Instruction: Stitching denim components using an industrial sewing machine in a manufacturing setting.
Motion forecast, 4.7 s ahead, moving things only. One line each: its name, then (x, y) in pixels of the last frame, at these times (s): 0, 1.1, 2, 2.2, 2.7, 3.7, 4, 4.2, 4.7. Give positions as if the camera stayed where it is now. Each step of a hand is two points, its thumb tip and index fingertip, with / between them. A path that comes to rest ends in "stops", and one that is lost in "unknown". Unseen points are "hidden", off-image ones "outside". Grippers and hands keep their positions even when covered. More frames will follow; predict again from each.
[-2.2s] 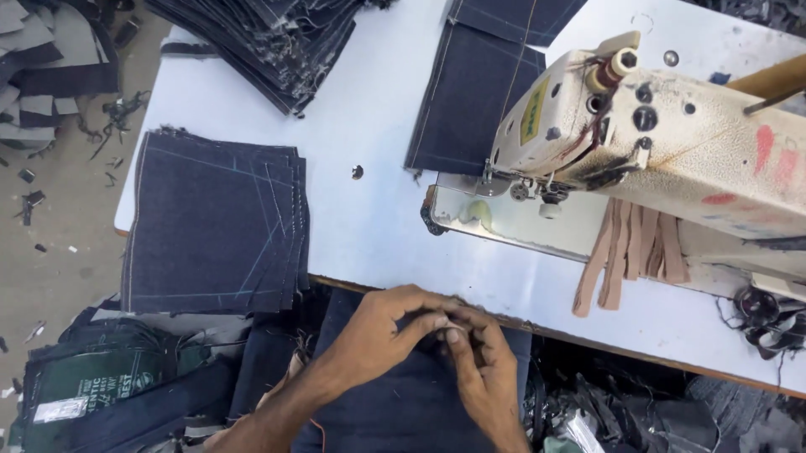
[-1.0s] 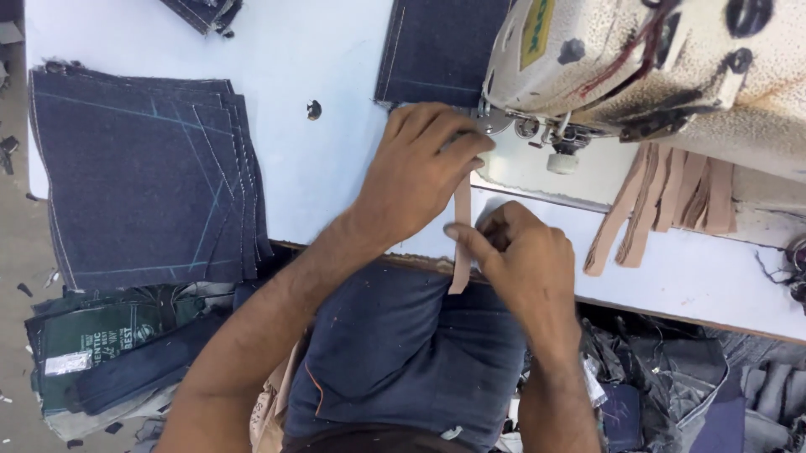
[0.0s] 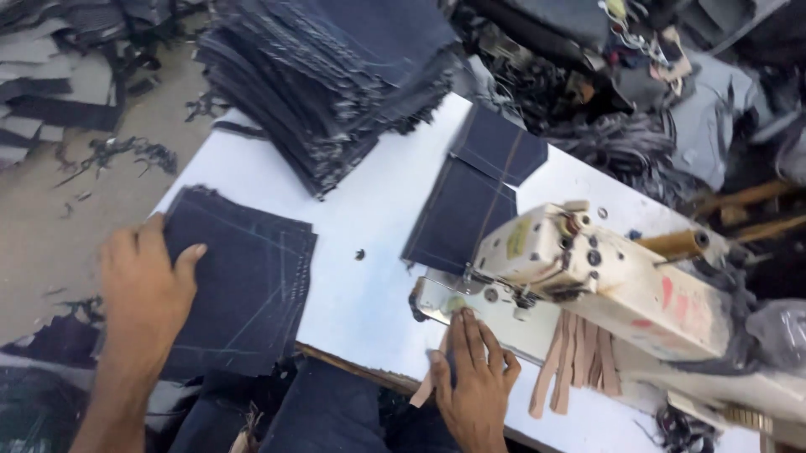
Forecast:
tan fabric strip: (431, 375) hidden (399, 385) (434, 290) hidden hidden hidden hidden hidden
denim pocket piece: (233, 283) (339, 394) (367, 328) (375, 350) (413, 346) (417, 338) (419, 340) (414, 340) (408, 331)
left hand: (202, 253)/(154, 222) (306, 372)/(304, 342) (367, 274)/(370, 261) (365, 307)/(377, 306) (426, 289)/(438, 282) (431, 286)/(438, 279) (430, 291)/(435, 286) (430, 299)/(433, 290) (419, 309)/(434, 290)
right hand: (437, 352)/(458, 318) (426, 372)/(443, 339) (419, 361)/(430, 323) (422, 355)/(426, 312) (415, 357)/(430, 326) (421, 367)/(430, 338) (422, 366)/(428, 335) (417, 365)/(430, 338) (451, 331)/(467, 307)

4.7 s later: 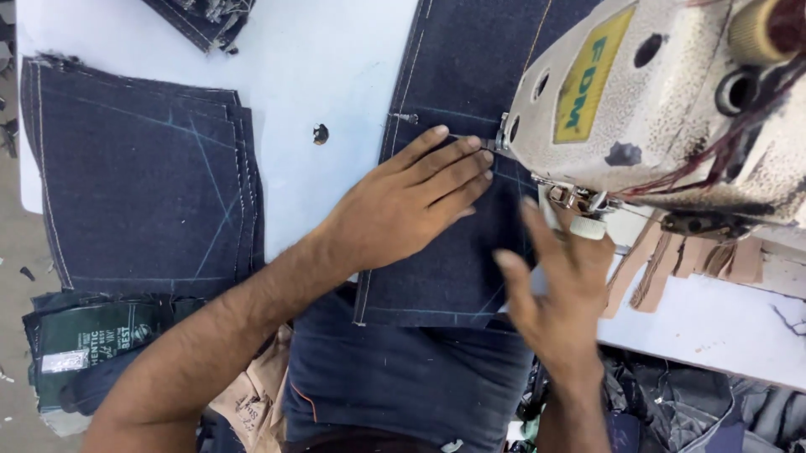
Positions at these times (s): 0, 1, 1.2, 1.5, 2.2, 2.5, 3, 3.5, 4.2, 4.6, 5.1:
denim pocket piece: (453, 239) (457, 241) (453, 242) (469, 229) (485, 250) (489, 250) (498, 246) (496, 243) (466, 220) (460, 199) (461, 157)
left hand: (462, 212)/(484, 179) (462, 200)/(487, 172) (465, 195)/(490, 172) (466, 278)/(488, 238) (448, 328)/(466, 288) (454, 309)/(464, 290) (464, 313)/(474, 296) (455, 313)/(467, 292) (438, 313)/(451, 297) (435, 297)/(451, 281) (449, 245)/(463, 232)
right hand: (515, 249)/(542, 205) (488, 235)/(510, 190) (487, 235)/(509, 190) (496, 271)/(515, 228) (500, 302)/(510, 299) (507, 299)/(518, 301) (458, 332)/(474, 314) (460, 334)/(478, 316) (460, 336)/(478, 310) (458, 325)/(476, 294) (475, 276)/(489, 247)

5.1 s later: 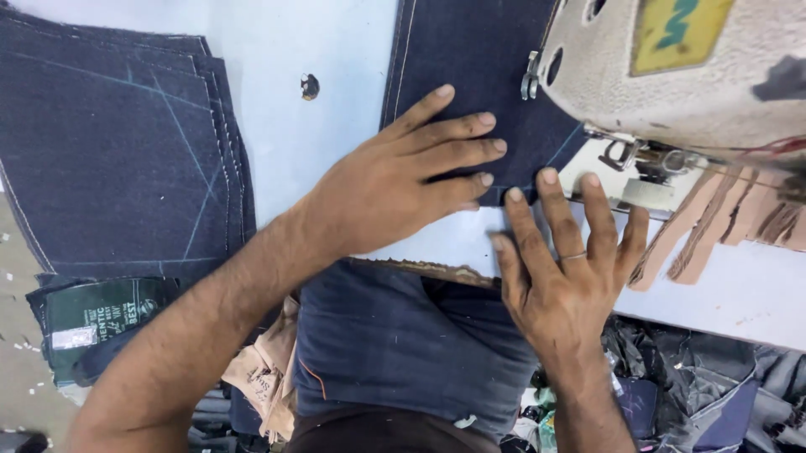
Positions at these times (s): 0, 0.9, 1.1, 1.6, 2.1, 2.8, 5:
denim pocket piece: (485, 82) outside outside (535, 43) stops
left hand: (464, 201)/(481, 185) (489, 77)/(506, 51) (505, 72)/(512, 46) (501, 183)/(516, 179) (510, 264)/(532, 245) outside unknown
right hand: (494, 237)/(511, 202) (512, 130)/(540, 91) (544, 245)/(572, 213) unknown

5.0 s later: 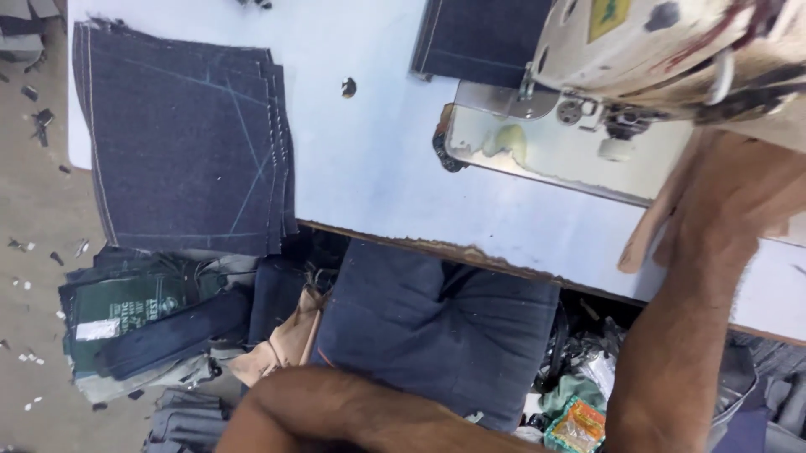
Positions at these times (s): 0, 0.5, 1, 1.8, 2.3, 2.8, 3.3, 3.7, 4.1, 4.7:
tan fabric strip: hidden hidden hidden (497, 245) (447, 263) (465, 227) (469, 236) (473, 242) (499, 153) (497, 154)
denim pocket piece: (183, 141) (183, 141) (183, 141) (183, 141) (183, 141) (183, 141) (166, 176) (197, 255) (398, 198) (387, 226)

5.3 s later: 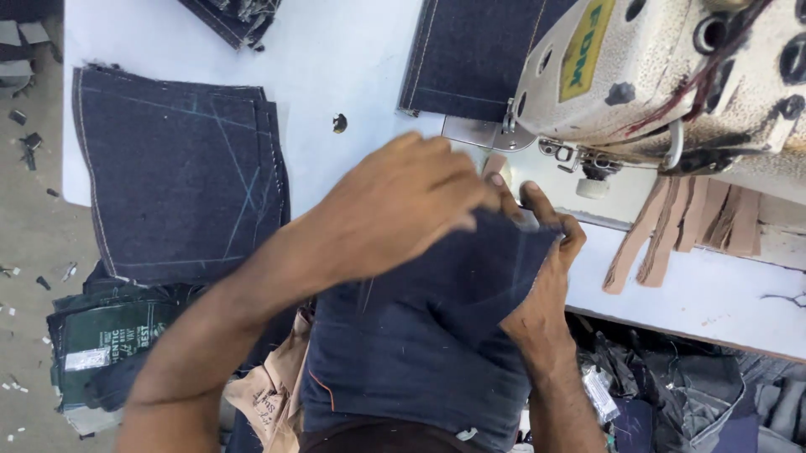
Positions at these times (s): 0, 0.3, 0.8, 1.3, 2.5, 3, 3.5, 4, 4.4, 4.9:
tan fabric strip: (495, 167) hidden hidden hidden hidden hidden hidden (478, 278) (465, 277) hidden
denim pocket piece: (460, 271) (454, 238) (456, 236) (458, 233) (461, 196) (461, 194) (488, 181) (487, 198) (489, 196) (495, 195)
left hand: (472, 225)/(489, 202) (482, 162)/(486, 148) (478, 160)/(485, 147) (477, 169)/(486, 158) (483, 183)/(494, 141) (478, 174)/(494, 146) (446, 296)/(479, 247) (461, 269)/(470, 247) (463, 276)/(470, 261) (459, 276)/(466, 264)
right hand: (462, 253)/(482, 201) (466, 258)/(488, 224) (465, 255)/(490, 218) (475, 252)/(490, 223) (489, 204)/(509, 162) (489, 194)/(510, 153) (517, 282)/(520, 257) (522, 274)/(531, 266) (461, 308)/(481, 286) (465, 299)/(482, 286)

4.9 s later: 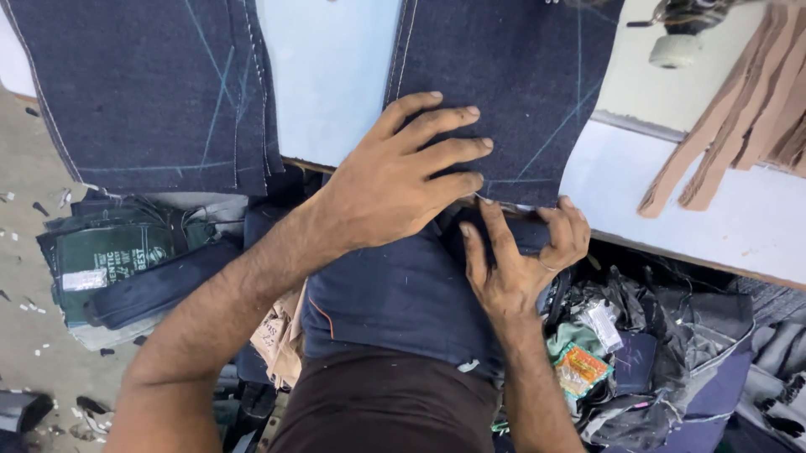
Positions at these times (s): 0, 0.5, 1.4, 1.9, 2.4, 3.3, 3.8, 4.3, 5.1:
denim pocket piece: (501, 88) (479, 75) outside outside outside outside stops
left hand: (460, 195)/(468, 181) (464, 206)/(467, 178) (459, 141)/(472, 130) (481, 80)/(487, 59) (484, 11)/outside (403, 286)/(409, 260) unknown
right hand: (469, 225)/(487, 208) (482, 224)/(508, 194) (482, 175)/(501, 137) (495, 109)/(519, 63) (502, 69)/(533, 46) (458, 297)/(466, 266) outside outside (596, 256)/(613, 228)

